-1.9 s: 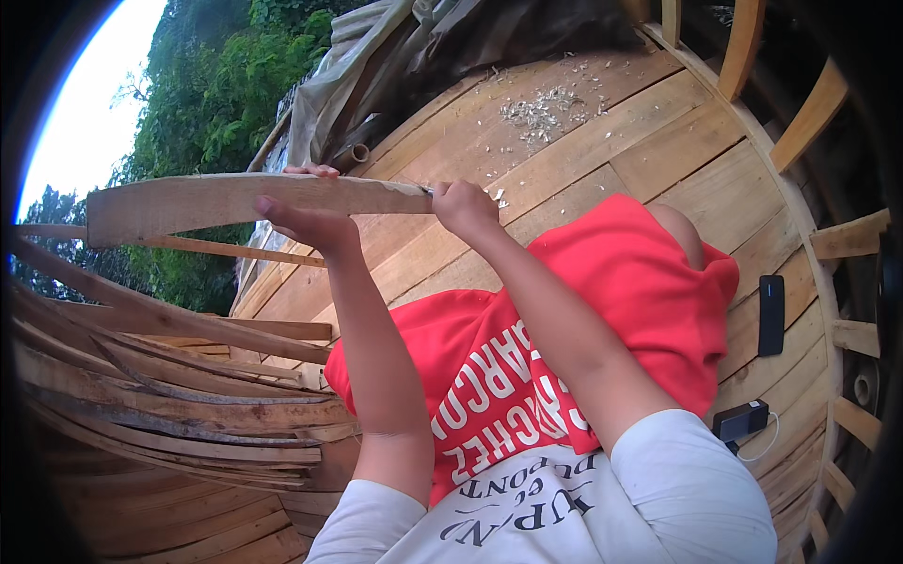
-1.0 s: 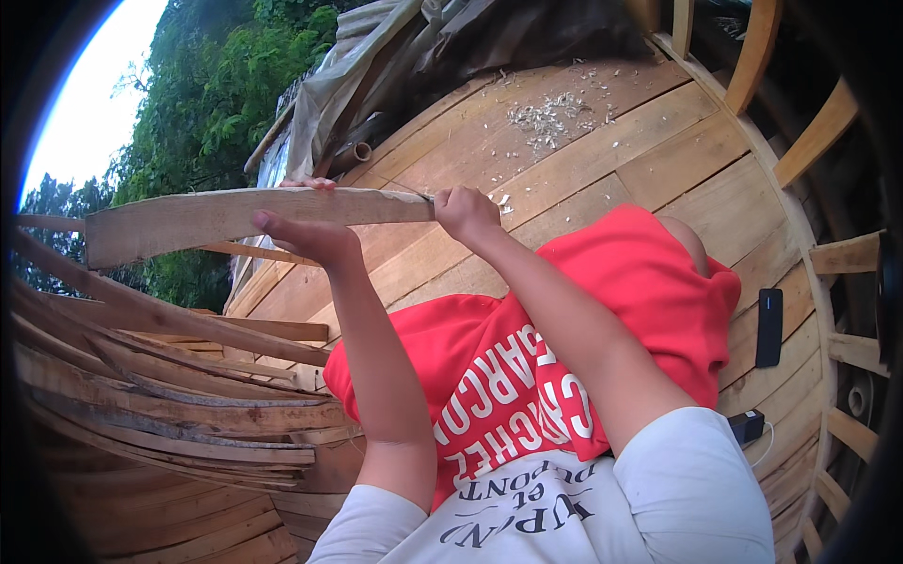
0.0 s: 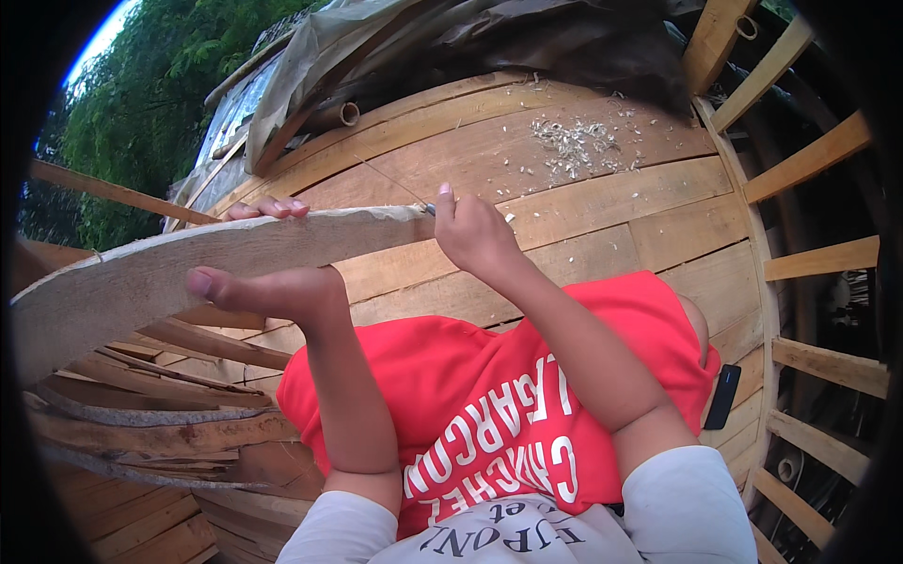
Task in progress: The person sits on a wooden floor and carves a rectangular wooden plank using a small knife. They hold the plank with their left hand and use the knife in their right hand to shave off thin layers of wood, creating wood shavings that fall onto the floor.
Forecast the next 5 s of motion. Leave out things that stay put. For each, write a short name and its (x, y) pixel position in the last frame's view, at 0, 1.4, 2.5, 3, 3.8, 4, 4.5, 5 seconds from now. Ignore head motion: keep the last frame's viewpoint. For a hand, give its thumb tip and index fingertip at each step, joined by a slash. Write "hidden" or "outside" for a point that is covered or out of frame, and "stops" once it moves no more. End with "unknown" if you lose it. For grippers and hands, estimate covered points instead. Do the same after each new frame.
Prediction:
wooden plank: (247, 251) (217, 257) stops
small knife: (423, 206) (437, 211) (446, 216) (441, 209) (466, 194) (479, 218) (478, 200) (448, 207)
left hand: (184, 294)/(252, 214) (191, 292)/(255, 218) (206, 286)/(278, 212) (202, 284)/(272, 212) (195, 286)/(267, 217) (196, 288)/(266, 218) (191, 276)/(264, 210) (188, 288)/(258, 216)
right hand: (445, 184)/(452, 227) (456, 205)/(464, 227) (466, 206)/(474, 223) (464, 199)/(472, 216) (485, 188)/(495, 209) (490, 204)/(500, 222) (485, 190)/(486, 213) (455, 207)/(470, 234)

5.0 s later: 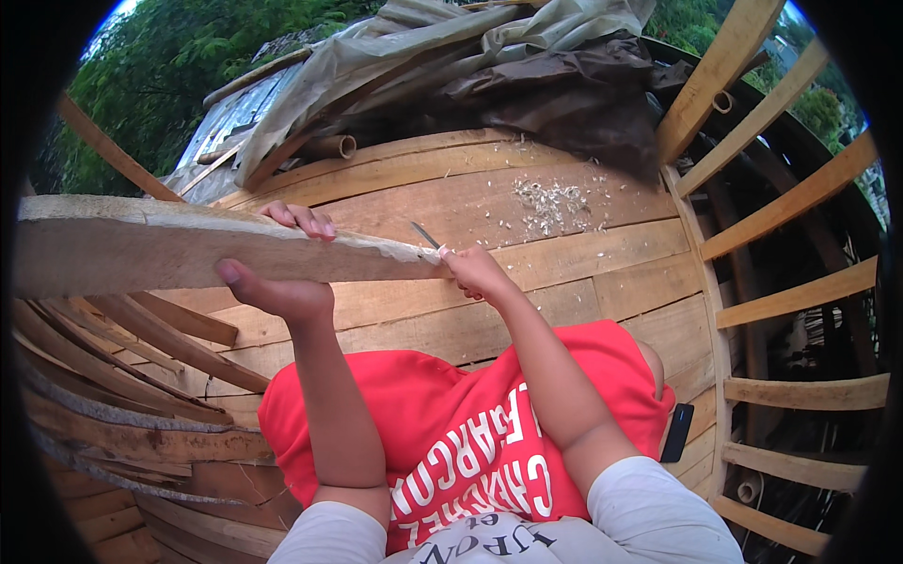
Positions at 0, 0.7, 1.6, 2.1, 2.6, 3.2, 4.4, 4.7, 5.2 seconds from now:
wooden plank: (243, 245) (237, 247) (258, 236) (286, 242) (312, 245) (301, 244) stops
small knife: (439, 248) (459, 241) (533, 256) (537, 263) stops
black smartphone: (677, 431) (677, 431) (677, 431) (677, 431) (676, 419) (676, 417) (704, 427) (702, 420) (675, 405)
left hand: (208, 273)/(287, 219) (209, 269)/(284, 221) (230, 258)/(303, 214) (225, 258)/(297, 213) (212, 250)/(279, 207) (202, 256)/(268, 212) stops
right hand: (443, 249)/(454, 275) (457, 227)/(474, 255) (539, 244)/(552, 232) (698, 336)/(703, 336) (665, 424)/(684, 415) (663, 420)/(681, 413) (724, 426)/(701, 408) (721, 419)/(699, 402) (670, 412)/(680, 396)

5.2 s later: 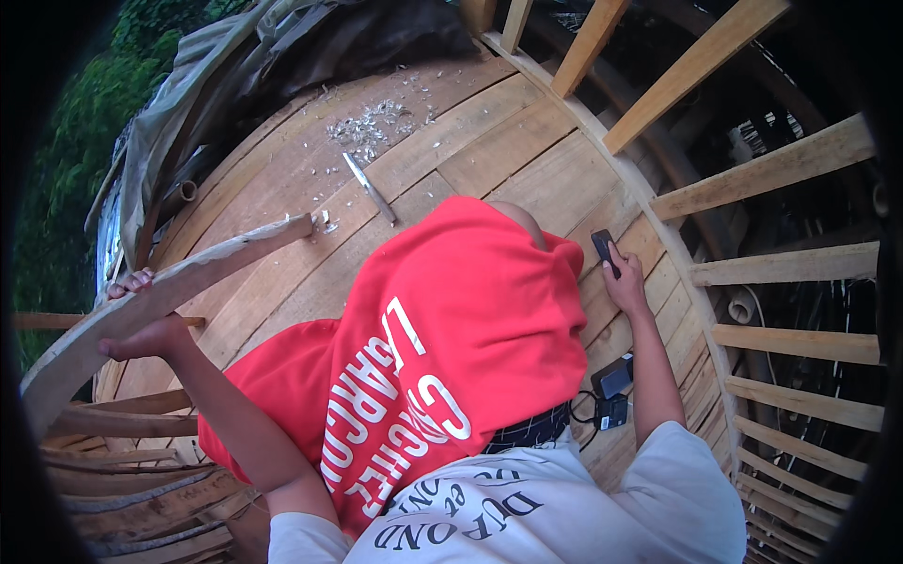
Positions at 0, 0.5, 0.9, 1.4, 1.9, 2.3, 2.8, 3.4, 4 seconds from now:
wooden plank: (152, 300) (134, 303) (131, 310) (121, 318) (130, 310) (130, 312) (128, 325) (130, 332) (128, 336)
small knife: (370, 188) (370, 188) (378, 178) (361, 173) (311, 203) (315, 221) (296, 218) (308, 211) (292, 225)
left hand: (99, 347)/(122, 290) (105, 341)/(136, 275) (107, 345)/(135, 281) (100, 353)/(129, 285) (98, 360)/(125, 296) (100, 368)/(124, 298) (101, 403)/(115, 316) (100, 414)/(108, 333) (104, 410)/(113, 327)
right hand: (606, 263)/(611, 242) (568, 197)/(573, 181) (379, 191)/(395, 183) (369, 188)/(376, 187) (315, 207)/(323, 215) (316, 222)/(324, 232) (293, 217)/(320, 236) (294, 199)/(324, 211) (288, 226)/(331, 214)

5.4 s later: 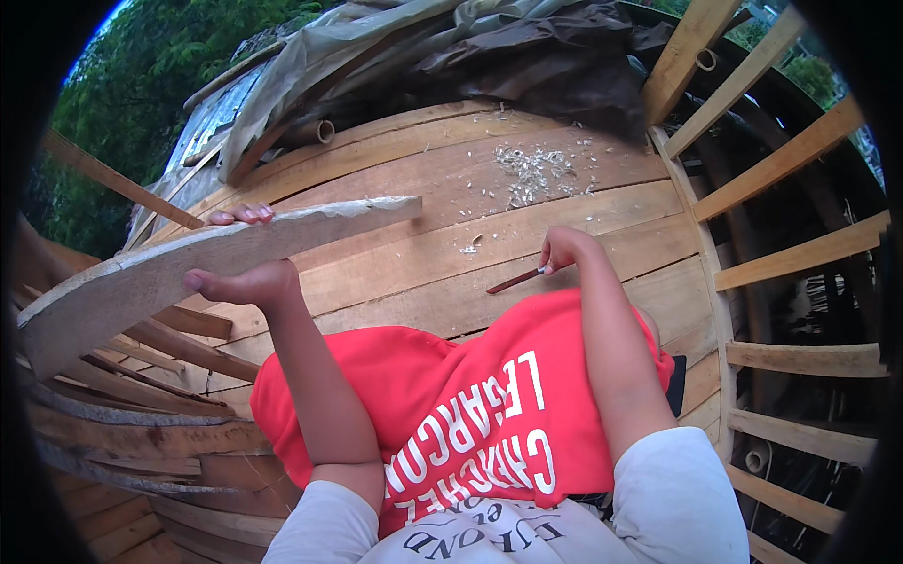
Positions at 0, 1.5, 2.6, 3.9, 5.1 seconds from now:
wooden plank: (212, 255) (185, 278) (190, 265) (216, 231) (279, 243)
small knife: (538, 272) (479, 245) (530, 243) (524, 210) (419, 216)
left hand: (181, 287)/(227, 216) (160, 310)/(201, 230) (166, 293)/(210, 220) (192, 254)/(253, 198) (237, 289)/(303, 206)
right hand: (548, 273)/(543, 264) (484, 252)/(495, 251) (521, 257)/(535, 258) (521, 218)/(527, 227) (437, 203)/(438, 237)

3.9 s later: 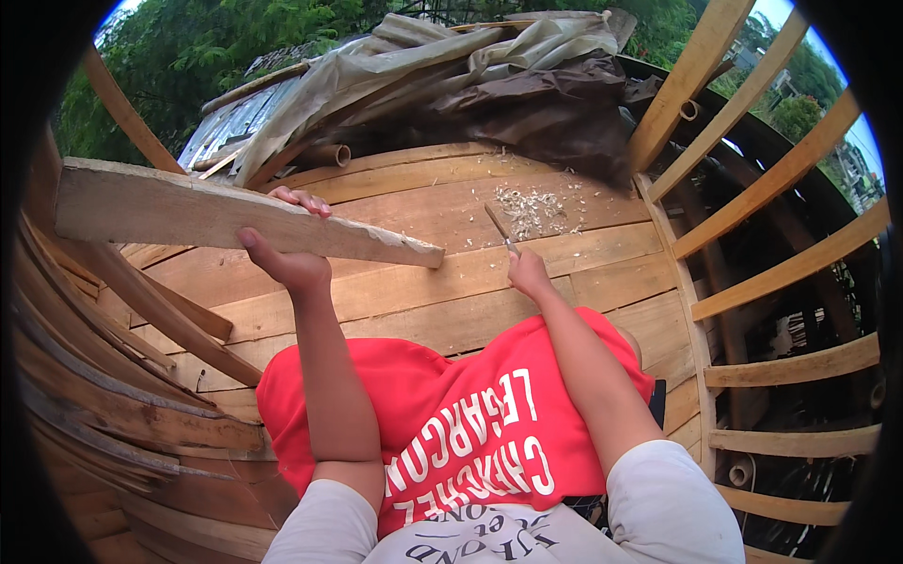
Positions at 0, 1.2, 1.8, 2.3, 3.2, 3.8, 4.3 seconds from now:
wooden plank: (254, 221) (316, 239) (327, 243) (322, 245) (302, 249) (302, 246) (299, 242)
small knife: (511, 245) (423, 241) (419, 234) (418, 234) (416, 240) (433, 232) (435, 236)
left hand: (231, 236)/(290, 200) (276, 270)/(337, 212) (302, 289)/(353, 221) (297, 292)/(349, 221) (296, 280)/(342, 221) (303, 268)/(346, 217) (297, 263)/(342, 217)
right hand: (508, 253)/(513, 262) (440, 231)/(438, 262) (445, 228)/(445, 254) (441, 226)/(441, 253) (439, 232)/(445, 256) (447, 224)/(451, 250) (448, 232)/(453, 258)

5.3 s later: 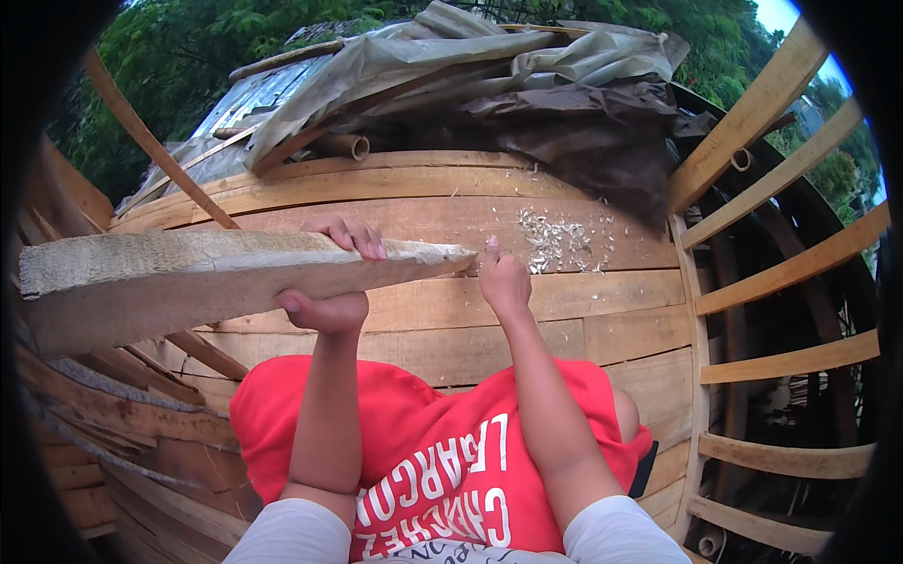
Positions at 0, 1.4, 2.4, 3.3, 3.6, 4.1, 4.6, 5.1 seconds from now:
wooden plank: (279, 268) (281, 271) (272, 259) (289, 266) (277, 267) (294, 259) stops
small knife: (491, 247) (458, 270) (549, 227) (445, 257) (423, 246) (436, 246) (444, 248) (458, 250)
left hand: (267, 301)/(338, 239) (267, 310)/(340, 242) (246, 285)/(318, 228) (260, 308)/(334, 232) (228, 301)/(301, 235) (236, 293)/(309, 232) (239, 291)/(316, 228) (243, 301)/(321, 231)
right hand: (491, 243)/(493, 271) (452, 248)/(472, 281) (536, 226)/(540, 215) (466, 250)/(463, 273) (450, 243)/(449, 267) (462, 243)/(456, 271) (470, 246)/(464, 267) (481, 252)/(476, 271)

